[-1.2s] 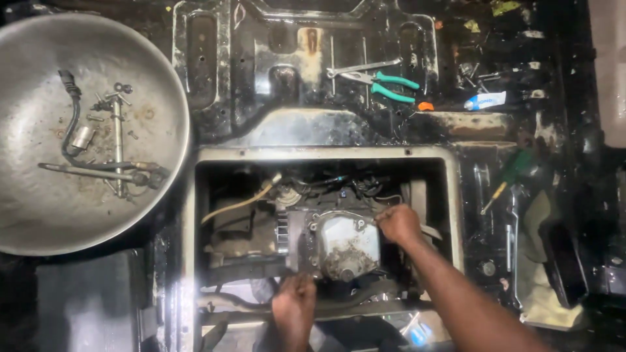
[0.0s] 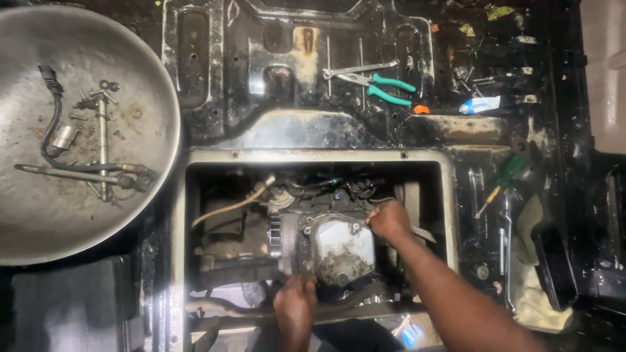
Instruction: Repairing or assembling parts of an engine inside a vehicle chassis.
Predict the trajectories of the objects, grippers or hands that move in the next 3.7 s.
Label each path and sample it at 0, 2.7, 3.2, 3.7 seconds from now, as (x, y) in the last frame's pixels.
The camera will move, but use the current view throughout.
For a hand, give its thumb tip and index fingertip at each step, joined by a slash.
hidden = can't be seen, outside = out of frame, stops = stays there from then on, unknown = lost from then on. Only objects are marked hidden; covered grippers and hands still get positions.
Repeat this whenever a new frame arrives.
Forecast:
right hand: (370, 218)/(371, 219) (479, 88)/(480, 82) (469, 65)/(473, 58) (481, 56)/(481, 54)

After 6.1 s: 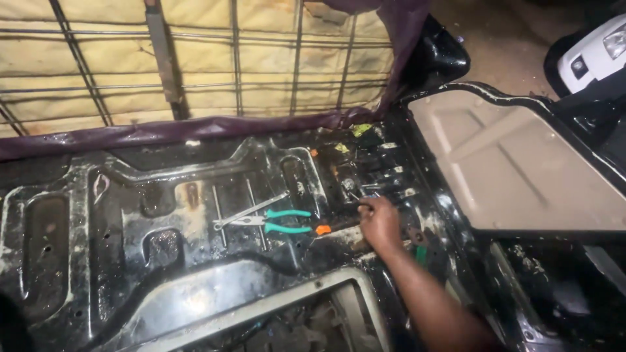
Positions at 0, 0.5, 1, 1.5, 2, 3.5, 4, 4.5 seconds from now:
blue and white sealant tube: hidden (410, 210) (434, 220) stops
small steel bolt: (370, 186) (370, 186) (370, 186) (369, 188) (415, 253) hidden hidden hidden
right hand: (362, 207)/(362, 201) (410, 217)/(407, 206) (395, 198)/(393, 191) (377, 191)/(382, 187) (413, 263)/(417, 248) outside outside outside

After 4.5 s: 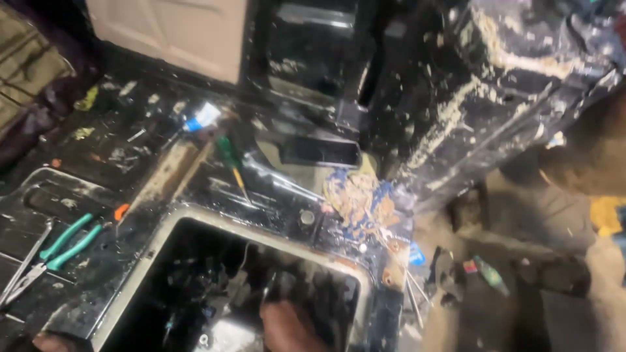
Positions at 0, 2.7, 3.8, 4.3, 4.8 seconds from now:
wad of cotton waste rag: (358, 200) hidden hidden outside outside

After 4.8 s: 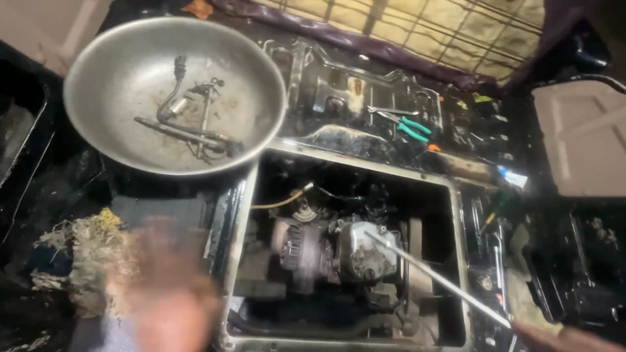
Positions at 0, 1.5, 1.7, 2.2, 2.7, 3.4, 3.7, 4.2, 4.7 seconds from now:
T-handle socket wrench: hidden (389, 243) (391, 243) (391, 239) (391, 230) (385, 237) (397, 227) (369, 217) (381, 226)
left hand: (204, 271)/(194, 235) (395, 239)/(388, 242) (387, 232)/(383, 243) (377, 225)/(382, 236) (383, 221)/(384, 233) (388, 232)/(391, 235) (383, 220)/(375, 208) (383, 224)/(388, 223) (390, 222)/(388, 227)

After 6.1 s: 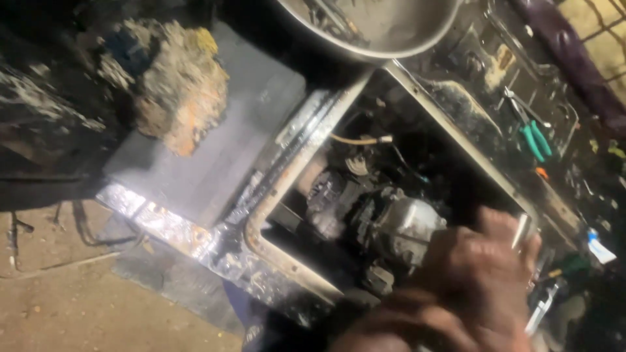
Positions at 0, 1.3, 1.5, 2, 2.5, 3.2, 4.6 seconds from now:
T-handle socket wrench: (519, 235) (501, 244) (501, 246) (499, 250) (463, 296) (583, 256) (594, 275)
left hand: (503, 269)/(500, 252) (503, 270)/(495, 253) (502, 277)/(506, 258) (491, 256)/(485, 252) (468, 323)/(478, 307) (519, 272)/(518, 265) (573, 288)/(569, 284)
right hand: (441, 268)/(475, 191) (500, 278)/(536, 210) (398, 229)/(409, 166) (510, 279)/(582, 206) (494, 351)/(478, 310) outside outside

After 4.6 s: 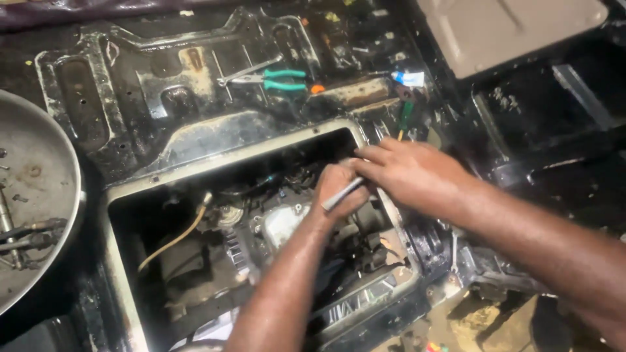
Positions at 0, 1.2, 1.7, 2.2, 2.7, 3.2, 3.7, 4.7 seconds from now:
T-handle socket wrench: (352, 186) (357, 190) (358, 185) (348, 188) (361, 190) (347, 190) (318, 257) (262, 305)
left hand: (368, 187)/(367, 182) (368, 183)/(365, 182) (364, 190)/(364, 186) (362, 188)/(361, 183) (354, 190)/(353, 191) (352, 187)/(351, 180) (290, 251)/(297, 261) (223, 298)/(248, 307)
right hand: (382, 178)/(349, 160) (366, 195)/(359, 162) (378, 238)/(373, 223) (359, 190)/(344, 173) (379, 179)/(349, 169) (368, 200)/(355, 182) (361, 254)/(325, 233) (280, 289)/(248, 295)

